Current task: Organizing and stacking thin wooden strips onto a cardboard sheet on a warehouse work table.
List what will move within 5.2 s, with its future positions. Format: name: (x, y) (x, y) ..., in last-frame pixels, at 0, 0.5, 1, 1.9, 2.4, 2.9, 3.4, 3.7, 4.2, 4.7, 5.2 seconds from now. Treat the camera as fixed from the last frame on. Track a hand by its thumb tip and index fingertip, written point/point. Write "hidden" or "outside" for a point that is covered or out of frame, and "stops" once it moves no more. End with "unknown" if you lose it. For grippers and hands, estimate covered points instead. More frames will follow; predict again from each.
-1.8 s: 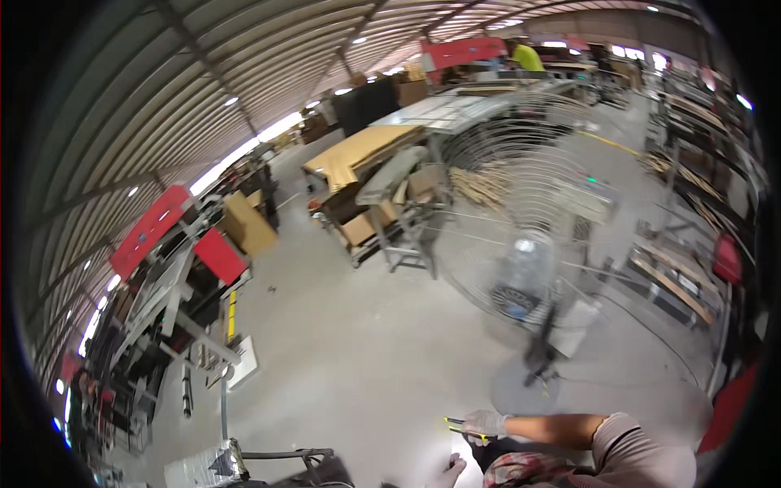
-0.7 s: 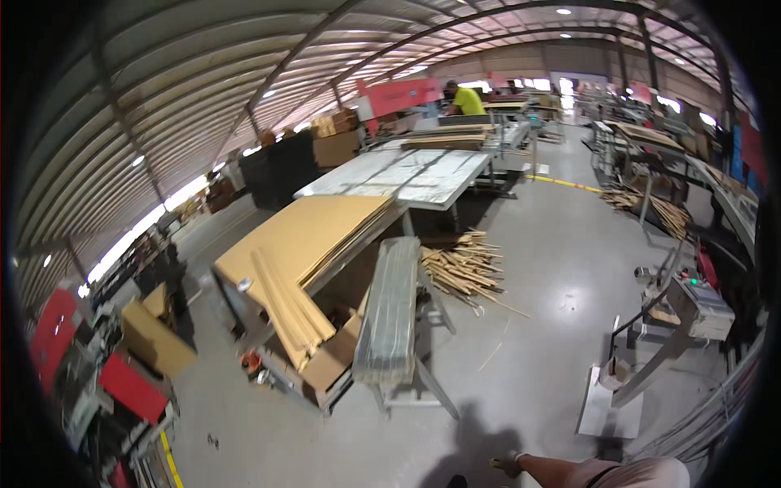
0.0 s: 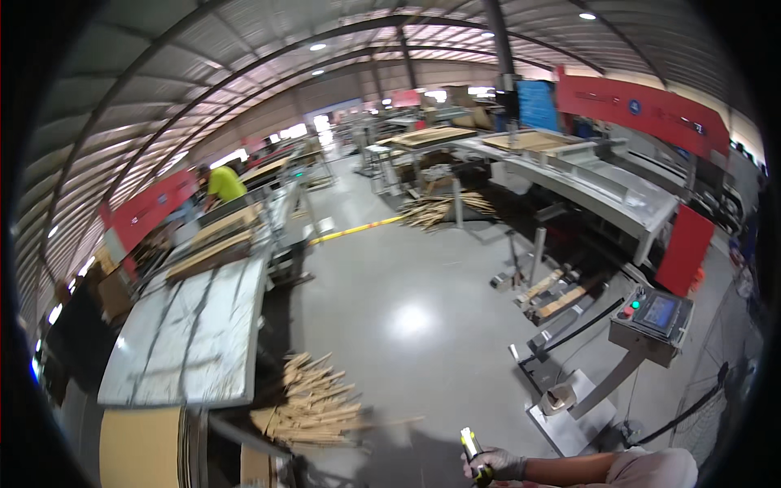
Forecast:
sawhorse with foil-wrapped top: (379, 151) (379, 151) (379, 151) (379, 151) (379, 151) (379, 151) (379, 151) (379, 151) (379, 151) (380, 154) (363, 163)
left hand: outside (420, 353)/(425, 351) (398, 262)/(405, 264) (374, 184)/(375, 191) (352, 206)/(348, 213) (363, 159)/(363, 162) (384, 145)/(384, 146) (389, 148)/(391, 151) (392, 145)/(394, 149) (371, 154)/(373, 158) (377, 156)/(378, 159)
right hand: (474, 466)/(466, 463) (418, 378)/(419, 382) (394, 249)/(392, 254) (410, 217)/(413, 219) (384, 184)/(387, 187) (381, 160)/(383, 163) (390, 148)/(395, 154) (390, 148)/(394, 152) (395, 154)/(398, 155) (394, 162)/(395, 165) (345, 180)/(345, 182)

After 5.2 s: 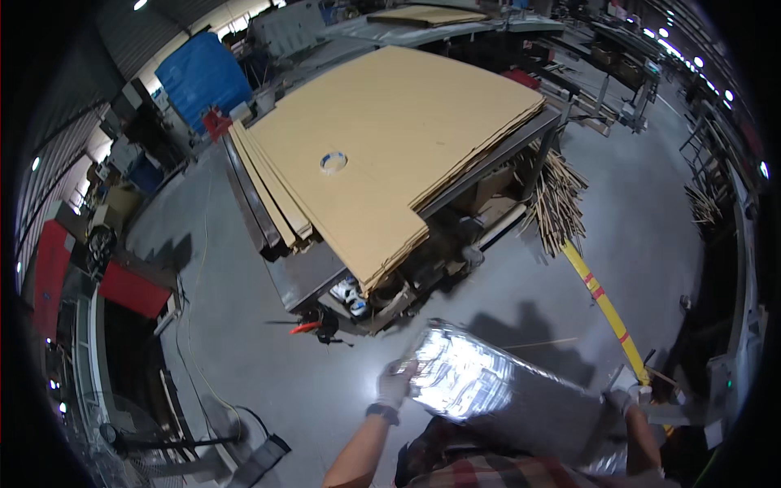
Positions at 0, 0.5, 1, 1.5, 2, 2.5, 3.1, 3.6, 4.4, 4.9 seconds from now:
sawhorse with foil-wrapped top: (515, 396) (550, 429) (568, 376) hidden hidden hidden hidden hidden hidden hidden
long knife with dark handle: (290, 323) (290, 323) (290, 323) (290, 323) (290, 323) (290, 323) (277, 265) (449, 207) (458, 202) (519, 150)
wide stack of tan strips: (342, 201) (342, 201) (346, 191) (329, 179) (329, 185) (332, 194) (380, 163) stops
left hand: (419, 363)/(410, 364) (540, 387)/(523, 372) (374, 279)/(370, 288) (361, 264)/(362, 266) (356, 287)/(356, 289) (343, 292)/(331, 301) (248, 266)/(249, 269) (405, 168)/(392, 160) (426, 156)/(414, 138) (419, 154)/(407, 140)
right hand: (602, 405)/(604, 399) (586, 481)/(588, 481) (447, 275)/(445, 277) (396, 236)/(397, 247) (379, 256)/(379, 268) (401, 259)/(401, 276) (371, 260)/(357, 242) (455, 222)/(460, 223) (471, 229)/(475, 226) (543, 218)/(540, 220)

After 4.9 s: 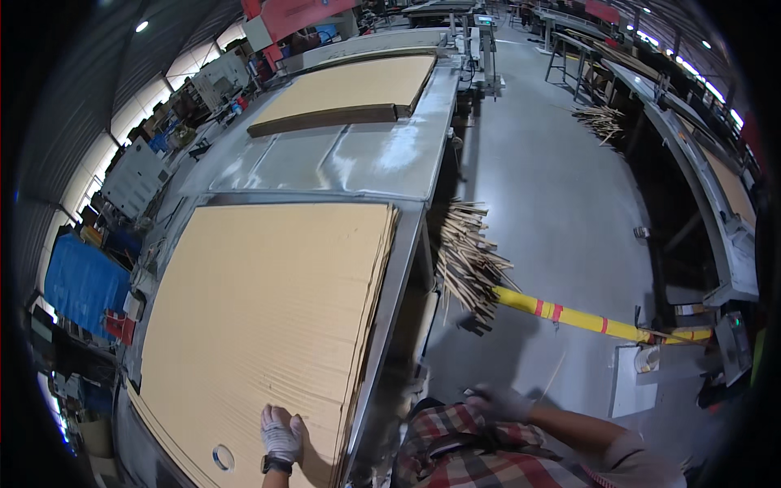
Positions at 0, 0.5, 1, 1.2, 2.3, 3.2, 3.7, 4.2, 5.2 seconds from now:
long knife with dark handle: (398, 342) (423, 228) (454, 219) (456, 233) (459, 262) (348, 280) stops
bundle of thin edge offcuts: (295, 207) (295, 207) (295, 207) (295, 207) (295, 207) (355, 221) (360, 211) (359, 216) (420, 223)
left hand: (295, 417)/(272, 402) (357, 224)/(340, 211) (408, 230)/(389, 221) (415, 215)/(403, 218) (405, 217)/(399, 224) (392, 238)/(363, 232) (393, 239)/(364, 230) (389, 252)/(362, 235) (390, 242)/(363, 230)
right hand: (470, 413)/(467, 401) (443, 242)/(452, 246) (468, 227)/(476, 225) (467, 252)/(472, 244) (464, 251)/(469, 254) (403, 227)/(412, 228) (413, 225)/(405, 231) (404, 223)/(400, 237) (548, 217)/(542, 212)

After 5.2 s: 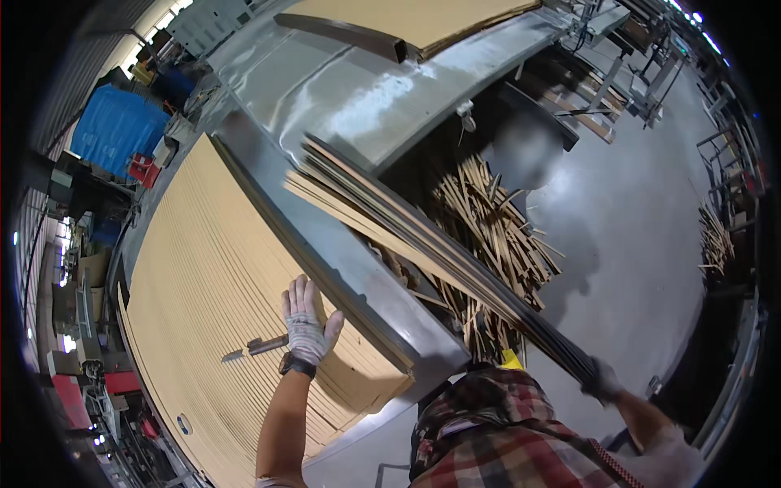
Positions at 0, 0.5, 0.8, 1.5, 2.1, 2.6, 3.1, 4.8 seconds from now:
long knife with dark handle: (256, 348) (256, 348) (256, 348) (256, 348) hidden hidden hidden (198, 305)
bundle of thin edge offcuts: (439, 256) (591, 396) (531, 303) (375, 199) stops
single flexible tan strip: hidden hidden hidden (276, 250) (327, 108) hidden hidden hidden
thin wooden offcut: hidden hidden (534, 392) (534, 392) (534, 392) (534, 392) (514, 346) hidden
left hand: (343, 313)/(312, 278) (329, 311)/(302, 278) (319, 308)/(291, 271) (299, 287)/(273, 254) (280, 270)/(261, 236) (290, 290)/(280, 272) (303, 302)/(297, 298) (225, 324)/(228, 311)
right hand: (576, 385)/(581, 363) (586, 391)/(578, 392) (480, 277)/(468, 278) (334, 314)/(343, 302) (458, 407)/(451, 401) (522, 383)/(519, 389) (512, 361)/(516, 358) (316, 318)/(318, 314)

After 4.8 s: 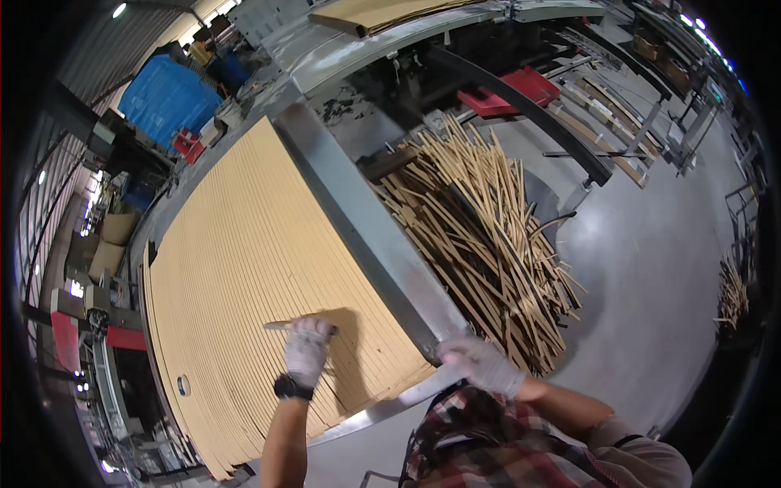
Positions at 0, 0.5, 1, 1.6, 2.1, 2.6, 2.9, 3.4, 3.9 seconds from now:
long knife with dark handle: (299, 326) (444, 374) (423, 395) (418, 379) (419, 382) (424, 376) (474, 426) (481, 220) (424, 41)
bunch of long tan strips: (342, 254) (342, 254) (342, 254) (342, 254) (342, 254) (342, 254) (342, 254) (342, 254) (268, 192)
left hand: (325, 346)/(332, 334) (390, 303)/(377, 275) (406, 292)/(388, 263) (402, 288)/(379, 261) (399, 289)/(377, 260) (404, 284)/(380, 256) (384, 289)/(358, 262) (369, 384)/(381, 375) (293, 297)/(308, 298)
right hand: (451, 353)/(442, 348) (457, 408)/(460, 383) (437, 421)/(448, 395) (417, 382)/(434, 380) (427, 390)/(438, 392) (436, 386)/(442, 383) (462, 445)/(477, 436) (489, 254)/(494, 231) (330, 223)/(339, 201)

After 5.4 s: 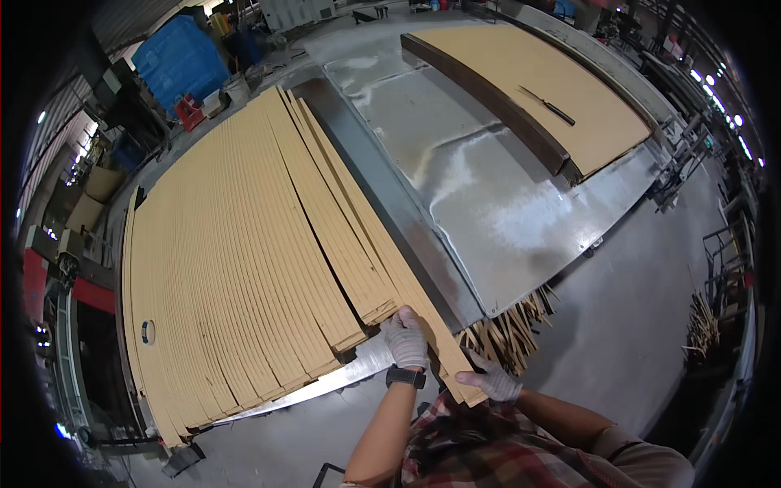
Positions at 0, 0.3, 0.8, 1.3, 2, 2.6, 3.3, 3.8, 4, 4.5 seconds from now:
bunch of long tan strips: (393, 271) (411, 290) (440, 355) (472, 422) (542, 450) (539, 474) outside (629, 464) (613, 434) outside
narrow stack of tan strips: hidden hidden hidden (483, 399) (534, 453) (544, 401) (536, 374) (533, 389) (537, 387) (579, 455)
left hand: (405, 306)/(405, 316) (443, 369)/(440, 373) (472, 411)/(455, 404) (503, 460)/(505, 456) (536, 471)/(547, 451) (559, 437)/(566, 414) (542, 432)/(552, 407) (529, 435)/(552, 408) (532, 438)/(546, 412) outside
right hand: (459, 377)/(460, 351) (490, 435)/(482, 417) (516, 464)/(512, 436) (500, 422)/(512, 400) outside outside outside outside outside outside

